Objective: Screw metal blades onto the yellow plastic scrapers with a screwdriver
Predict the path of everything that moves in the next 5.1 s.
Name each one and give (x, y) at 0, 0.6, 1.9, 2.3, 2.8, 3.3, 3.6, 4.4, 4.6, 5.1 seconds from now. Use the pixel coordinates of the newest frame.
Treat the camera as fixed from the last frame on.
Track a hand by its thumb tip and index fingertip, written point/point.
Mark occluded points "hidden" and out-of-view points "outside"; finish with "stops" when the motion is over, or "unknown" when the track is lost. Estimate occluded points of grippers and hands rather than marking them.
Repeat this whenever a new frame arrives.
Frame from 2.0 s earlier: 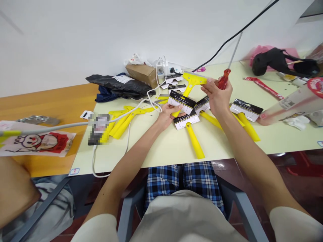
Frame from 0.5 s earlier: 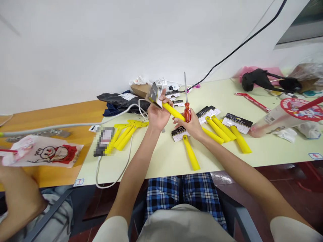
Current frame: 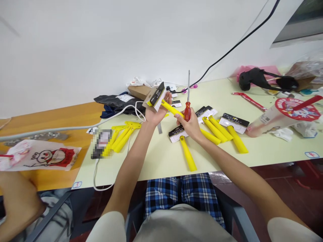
red-handled screwdriver: (188, 102) (188, 142) (233, 128) (166, 116) (185, 108) (184, 106) (186, 105) (183, 107) (183, 108) (177, 110)
yellow plastic scraper: (169, 108) (172, 144) (196, 129) stops
black and white packaging card: (156, 96) (163, 130) (192, 116) stops
yellow plastic scraper: (126, 136) (126, 136) (126, 136) (121, 135) (147, 136) (170, 128) (170, 126) (172, 131) (171, 132) (170, 139)
thin metal blade: (159, 128) (159, 128) (159, 128) (159, 128) (159, 128) (159, 128) (159, 128) (155, 121) (156, 116) (164, 119)
left hand: (155, 93)/(161, 88) (164, 128)/(163, 126) (181, 118)/(179, 110) (132, 131)/(128, 126) (149, 129)/(150, 123) (172, 121)/(169, 121) (157, 116)/(155, 116) (159, 124)/(156, 124) (155, 117)/(154, 119) (163, 119)/(162, 121)
right hand: (176, 113)/(183, 114) (178, 159)/(186, 145) (219, 140)/(225, 132) (164, 124)/(168, 124) (175, 112)/(183, 119) (171, 115)/(181, 114) (172, 114)/(182, 113) (171, 116)/(180, 115) (171, 116)/(180, 115) (166, 123)/(176, 118)

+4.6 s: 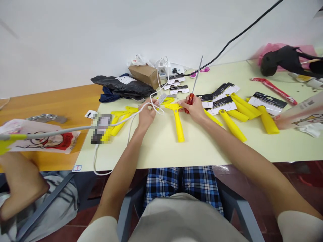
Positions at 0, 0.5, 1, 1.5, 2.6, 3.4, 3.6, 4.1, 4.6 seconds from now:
red-handled screwdriver: (193, 93) (186, 94) (189, 93) (190, 93) (190, 94) (193, 93) stops
yellow plastic scraper: (178, 119) (177, 127) stops
thin metal blade: (160, 101) (170, 104) (172, 108) (172, 105) (171, 104) (170, 107) (170, 107) (169, 111) (172, 111)
left hand: (159, 102)/(158, 104) (169, 105)/(167, 108) (173, 110)/(173, 106) (170, 109)/(173, 104) (172, 108)/(171, 105) (170, 105)/(169, 107) (171, 105)/(169, 107) (172, 106)/(169, 109) (174, 109)/(173, 105)
right hand: (177, 102)/(188, 101) (172, 109)/(183, 104) (173, 106)/(186, 104) stops

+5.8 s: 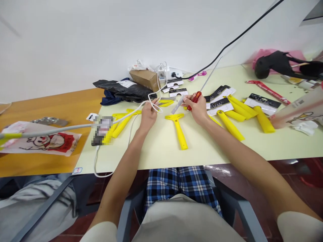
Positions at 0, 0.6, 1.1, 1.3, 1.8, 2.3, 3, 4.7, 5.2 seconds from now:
red-handled screwdriver: (201, 90) (201, 91) (188, 94) (184, 99) (179, 103) (182, 99) (190, 96) (190, 96) (184, 99)
yellow plastic scraper: (179, 128) (179, 128) (179, 128) (178, 128) (182, 124) (177, 121) (183, 121) (185, 121) (184, 126)
thin metal blade: (177, 106) (176, 106) (168, 99) (171, 102) (172, 110) (169, 101) (173, 107) (172, 109) (172, 114)
left hand: (159, 103)/(160, 101) (169, 109)/(169, 105) (165, 104)/(164, 106) (167, 106)/(166, 110) (171, 110)/(170, 114) (162, 101)/(163, 106) (171, 107)/(170, 108) (166, 110)/(165, 105) (170, 112)/(172, 115)
right hand: (183, 98)/(195, 98) (182, 100)/(194, 98) (176, 106)/(188, 103) (174, 115)/(185, 110) (175, 122)/(181, 113) (170, 116)/(180, 110) (177, 103)/(186, 107) (177, 106)/(187, 105) (174, 112)/(183, 110)

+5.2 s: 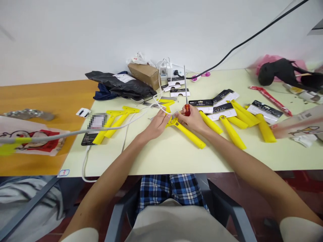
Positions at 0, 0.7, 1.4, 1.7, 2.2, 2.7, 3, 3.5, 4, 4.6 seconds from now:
red-handled screwdriver: (187, 101) (187, 102) (195, 100) (194, 100) (197, 99) (196, 99) (196, 99) (205, 95) (197, 98) (199, 97)
yellow plastic scraper: (185, 131) (186, 131) (187, 129) (187, 128) (186, 126) (183, 126) (184, 126) (189, 122) (185, 121) (187, 123)
thin metal blade: (172, 116) (172, 115) (176, 113) (174, 113) (177, 108) (178, 106) (179, 105) (182, 102) (181, 102) (179, 103)
left hand: (170, 115)/(172, 118) (173, 119)/(177, 115) (165, 120)/(165, 113) (160, 122)/(163, 115) (181, 109)/(181, 106) (179, 109)/(177, 107) (176, 107)/(177, 108) (176, 108)/(177, 103) (170, 106)/(170, 99) (173, 108)/(173, 105)
right hand: (175, 114)/(184, 113) (175, 114)/(185, 113) (180, 110)/(189, 109) (181, 110)/(189, 110) (183, 108)/(190, 108) (184, 104)/(188, 108) (181, 108)/(190, 107) (188, 102)/(196, 104) (180, 112)/(189, 107) (180, 111)/(190, 107)

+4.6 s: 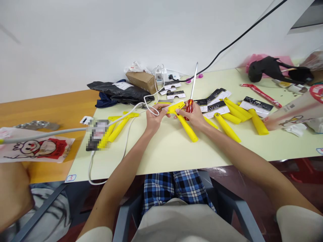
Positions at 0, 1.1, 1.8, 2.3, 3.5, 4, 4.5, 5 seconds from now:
red-handled screwdriver: (192, 97) (188, 99) (185, 100) (195, 96) (194, 96) (190, 99) (185, 102) (185, 103)
left hand: (169, 108)/(169, 106) (170, 110)/(169, 110) (173, 112)/(173, 112) (163, 108)/(165, 107) (150, 111)/(149, 110) (156, 113)/(155, 113) (169, 116)/(167, 116) (171, 118)/(168, 117)
right hand: (175, 111)/(185, 107) (175, 113)/(185, 110) (174, 115)/(183, 112) (180, 105)/(190, 105) (182, 106)/(191, 105) (176, 109)/(186, 109) (172, 114)/(182, 112) (172, 114)/(183, 112)

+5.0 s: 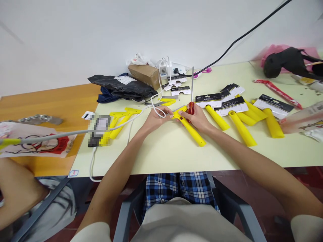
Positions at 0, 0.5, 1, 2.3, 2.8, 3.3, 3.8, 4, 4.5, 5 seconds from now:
red-handled screwdriver: (192, 100) (191, 101) (193, 99) (183, 106) (184, 106) (185, 106) (186, 105) (187, 104) (201, 95) (201, 95)
yellow plastic scraper: (188, 126) (189, 126) (188, 125) (184, 132) (184, 133) (182, 132) (184, 131) (184, 131) (187, 122) (188, 121)
thin metal blade: (178, 108) (179, 108) (174, 105) (170, 119) (170, 119) (170, 116) (172, 116) (173, 114) (178, 100) (180, 99)
left hand: (175, 116)/(172, 115) (175, 115)/(172, 114) (166, 108)/(165, 105) (177, 119)/(174, 118) (177, 118)/(173, 112) (177, 114)/(175, 110) (178, 114)/(175, 110) (177, 113)/(176, 109) (164, 104)/(171, 98) (174, 111)/(170, 94)
right hand: (177, 112)/(188, 110) (177, 113)/(188, 111) (178, 112)/(188, 109) (173, 124)/(182, 116) (175, 122)/(181, 117) (173, 121)/(182, 115) (174, 120)/(183, 114) (174, 120)/(184, 113) (180, 111)/(192, 106) (182, 107)/(194, 105)

